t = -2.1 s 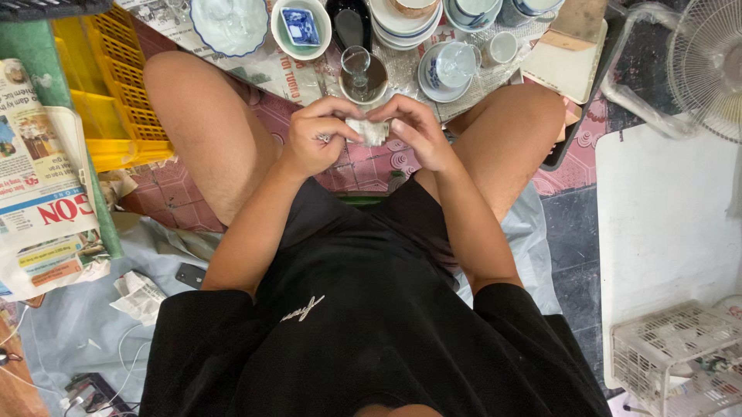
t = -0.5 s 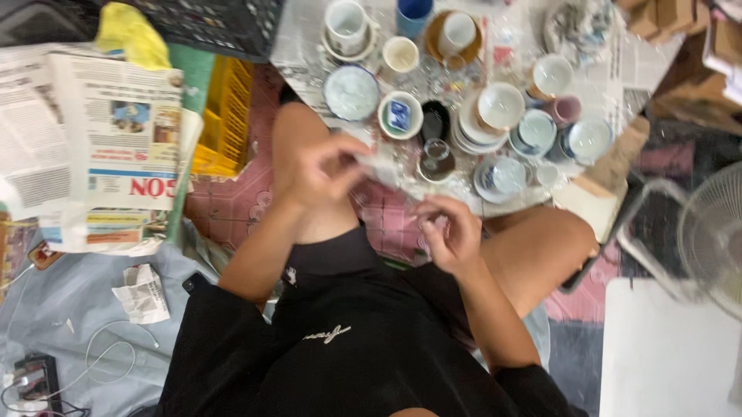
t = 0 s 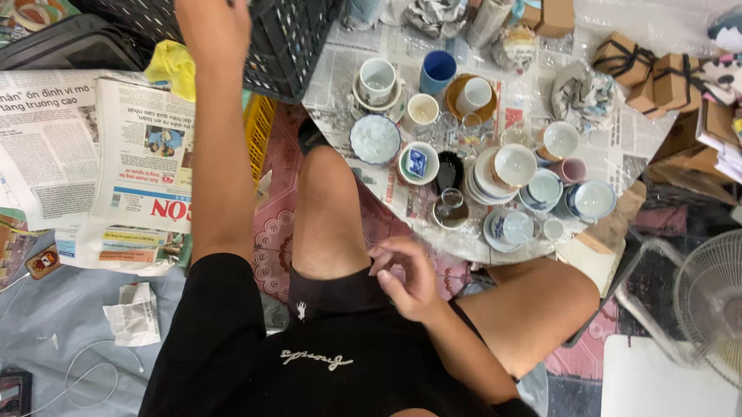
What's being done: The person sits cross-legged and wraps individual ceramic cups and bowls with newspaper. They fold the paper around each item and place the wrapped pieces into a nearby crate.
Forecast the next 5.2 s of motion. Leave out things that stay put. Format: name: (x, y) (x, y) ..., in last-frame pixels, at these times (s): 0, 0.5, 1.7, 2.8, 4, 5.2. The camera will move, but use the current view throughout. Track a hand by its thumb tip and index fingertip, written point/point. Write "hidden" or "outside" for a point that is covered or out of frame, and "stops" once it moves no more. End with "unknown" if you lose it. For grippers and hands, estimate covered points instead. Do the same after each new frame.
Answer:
small folded newspaper piece: (332, 100) outside hidden hidden hidden hidden
crumpled newspaper sheet with blue panel: (595, 97) (595, 97) (595, 97) (622, 102) (418, 214) (424, 206)
right hand: (382, 273)/(386, 246) (378, 261)/(380, 234) (582, 192)/(584, 175) (622, 116)/(617, 106) (426, 240)/(438, 213) (421, 236)/(441, 235)

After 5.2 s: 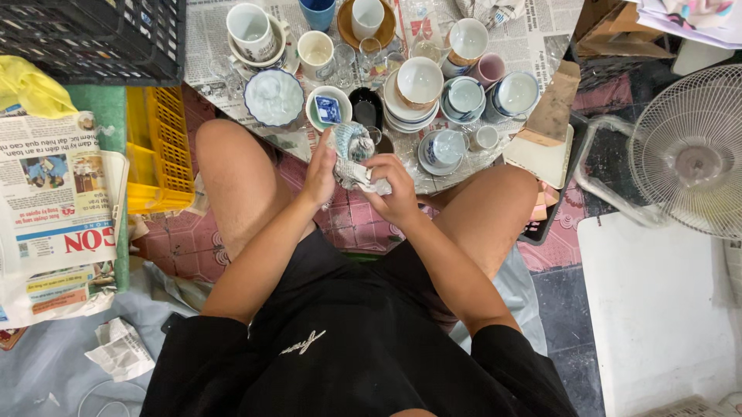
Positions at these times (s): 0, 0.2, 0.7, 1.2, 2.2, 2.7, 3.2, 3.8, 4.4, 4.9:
crumpled newspaper sheet with blue panel: (354, 156) (343, 152) (351, 170) (356, 175) (358, 171) (340, 162) (343, 155) (359, 162) (360, 211) (334, 176)
small tan ceramic cup with white interior: hidden hidden hidden hidden hidden hidden hidden hidden (374, 210) (405, 182)
left hand: (327, 149)/(340, 124) (306, 141)/(334, 124) (309, 135)/(349, 131) (320, 134)/(355, 128) (318, 143)/(350, 129) (294, 139)/(330, 118) (282, 143)/(315, 122) (317, 145)/(352, 138) (337, 152)/(351, 172) (287, 122)/(328, 124)
right hand: (357, 186)/(373, 179) (356, 195)/(372, 191) (372, 178)/(362, 165) (373, 195)/(362, 171) (385, 193)/(385, 168) (392, 160)/(394, 161) (393, 175)/(400, 156) (361, 188)/(366, 177) (397, 225)/(399, 215) (442, 194)/(439, 185)

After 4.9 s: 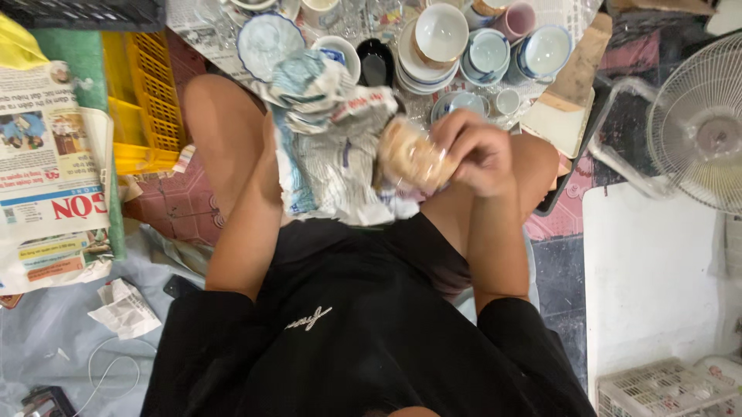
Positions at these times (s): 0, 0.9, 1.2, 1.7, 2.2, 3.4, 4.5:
crumpled newspaper sheet with blue panel: (334, 145) (310, 169) (329, 166) (341, 168) (348, 147) (385, 137) (381, 141)
small tan ceramic cup with white interior: (415, 156) outside outside outside outside hidden hidden
left hand: (279, 76)/(326, 81) (280, 90)/(323, 100) (275, 92)/(317, 98) (271, 92)/(311, 94) (278, 97)/(316, 100) (335, 107)/(333, 100) (295, 102)/(296, 90)
right hand: (456, 171)/(453, 161) outside outside (307, 3)/outside (315, 26)/outside (456, 123)/(472, 105) (446, 124)/(458, 126)

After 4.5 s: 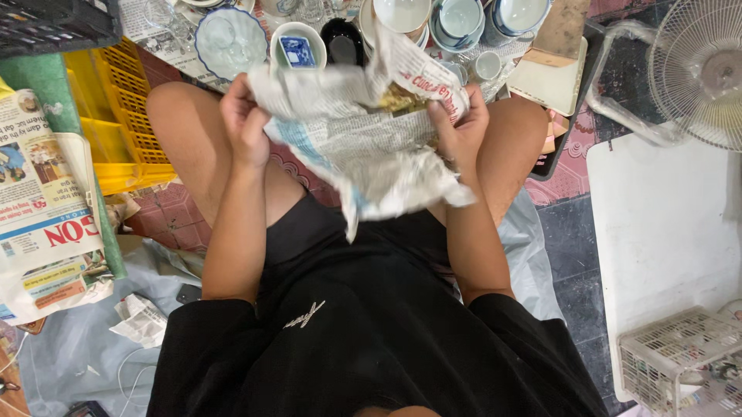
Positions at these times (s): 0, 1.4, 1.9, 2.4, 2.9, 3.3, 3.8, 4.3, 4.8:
crumpled newspaper sheet with blue panel: (362, 133) (380, 138) (377, 128) (365, 153) (313, 175) (318, 191) (358, 164) (352, 185) (360, 167)
left hand: (267, 104)/(267, 92) (314, 122)/(310, 89) (331, 137)/(334, 122) (305, 111)/(309, 93) (288, 128)/(295, 124) (306, 157)/(306, 148) (283, 116)/(282, 87) (341, 152)/(332, 140) (338, 137)/(329, 126)
right hand: (429, 107)/(442, 108) (469, 96)/(471, 86) (462, 100)/(477, 87) (450, 127)/(452, 136) (395, 173)/(388, 134) (371, 176)/(370, 137) (405, 139)/(413, 134) (393, 153)/(396, 143) (409, 140)/(413, 130)

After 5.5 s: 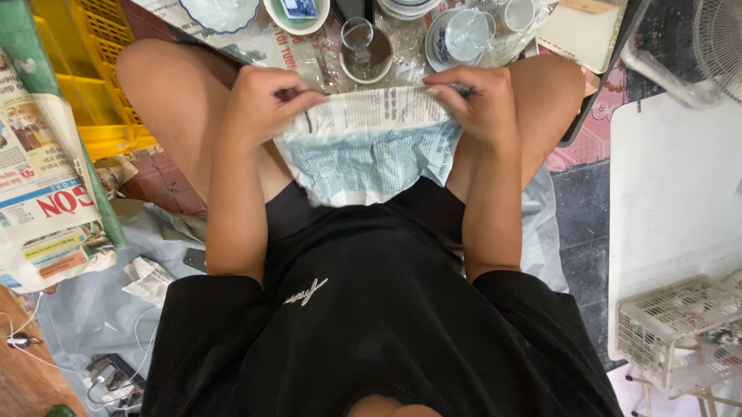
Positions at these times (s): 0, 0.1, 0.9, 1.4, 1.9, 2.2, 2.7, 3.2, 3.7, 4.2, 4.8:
crumpled newspaper sheet with blue panel: (369, 145) (373, 140) (362, 126) (363, 125) (365, 104) (354, 79) (342, 62) (339, 64) (333, 67) (343, 61) (351, 67)
left hand: (326, 100)/(315, 97) (326, 99)/(313, 94) (343, 118)/(333, 107) (340, 117)/(338, 102) (320, 91)/(321, 83) (311, 72)/(303, 60) (295, 56)/(290, 53) (280, 56)/(288, 66) (297, 57)/(292, 64) (293, 58)/(292, 55) (300, 59)/(301, 53)
right hand: (426, 88)/(430, 80) (424, 91)/(428, 82) (419, 95)/(422, 89) (404, 137)/(414, 60) (399, 147)/(473, 18) (400, 177)/(458, 29) (342, 175)/(415, 102) (398, 76)/(402, 73) (391, 128)/(407, 44) (391, 86)/(392, 73) (409, 69)/(408, 62)

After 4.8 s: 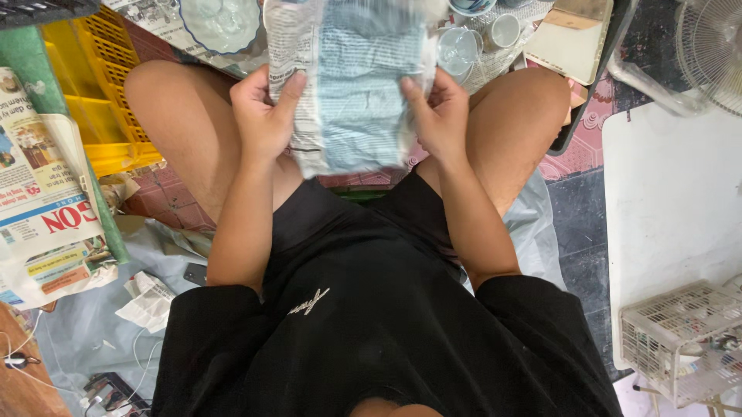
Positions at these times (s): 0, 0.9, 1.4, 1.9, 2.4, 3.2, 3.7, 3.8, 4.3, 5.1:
crumpled newspaper sheet with blue panel: (350, 83) (375, 125) (363, 131) (364, 127) (358, 137) (361, 143) (363, 84) (364, 84) (363, 86) (358, 123)
left hand: (302, 76)/(303, 71) (289, 100)/(300, 101) (303, 104)/(300, 102) (346, 138)/(340, 113) (342, 124)/(338, 111) (352, 141)/(356, 115) (339, 97)/(335, 73) (339, 99)/(336, 75) (336, 96)/(337, 81) (320, 108)/(331, 111)
right hand: (405, 84)/(404, 78) (433, 97)/(430, 85) (441, 105)/(418, 107) (386, 132)/(389, 110) (380, 138)/(382, 91) (388, 121)/(378, 102) (358, 141)/(418, 47) (359, 127)/(386, 68) (388, 101)/(393, 70) (402, 103)/(385, 76)

